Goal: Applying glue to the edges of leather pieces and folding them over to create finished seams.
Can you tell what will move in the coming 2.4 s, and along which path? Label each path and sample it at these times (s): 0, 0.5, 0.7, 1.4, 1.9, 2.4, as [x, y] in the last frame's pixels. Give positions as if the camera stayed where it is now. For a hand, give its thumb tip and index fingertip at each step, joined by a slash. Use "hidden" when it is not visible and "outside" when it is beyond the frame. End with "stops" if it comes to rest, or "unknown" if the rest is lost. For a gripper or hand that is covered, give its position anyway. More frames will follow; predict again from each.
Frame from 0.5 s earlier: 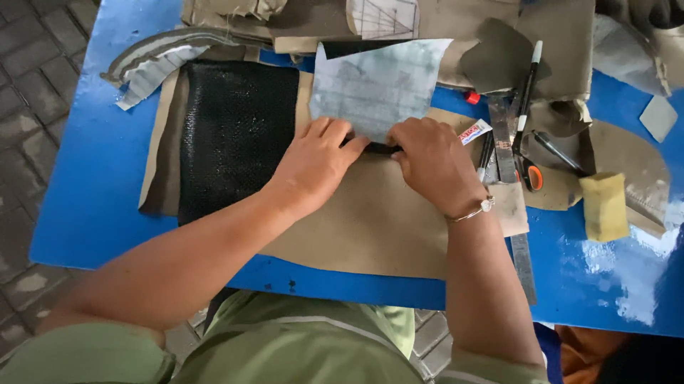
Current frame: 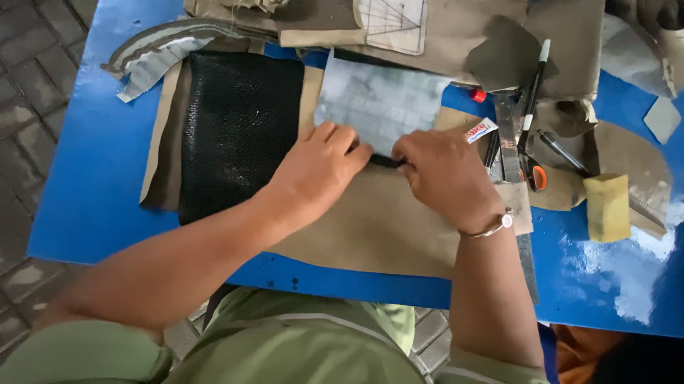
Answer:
grey-backed black leather piece: [379, 107] [375, 120] [374, 120] [374, 121] [375, 113] [376, 112]
white glue tube: [480, 130] [480, 130] [480, 130] [466, 118] [366, 138] [354, 144]
left hand: [352, 163]/[362, 162] [342, 181]/[348, 183] [374, 209]/[378, 192] [386, 232]/[378, 177] [386, 236]/[375, 191] [384, 235]/[375, 189]
right hand: [404, 169]/[411, 165] [398, 185]/[401, 181] [395, 177]/[399, 181] [465, 136]/[484, 114] [363, 153]/[356, 133] [350, 157]/[344, 139]

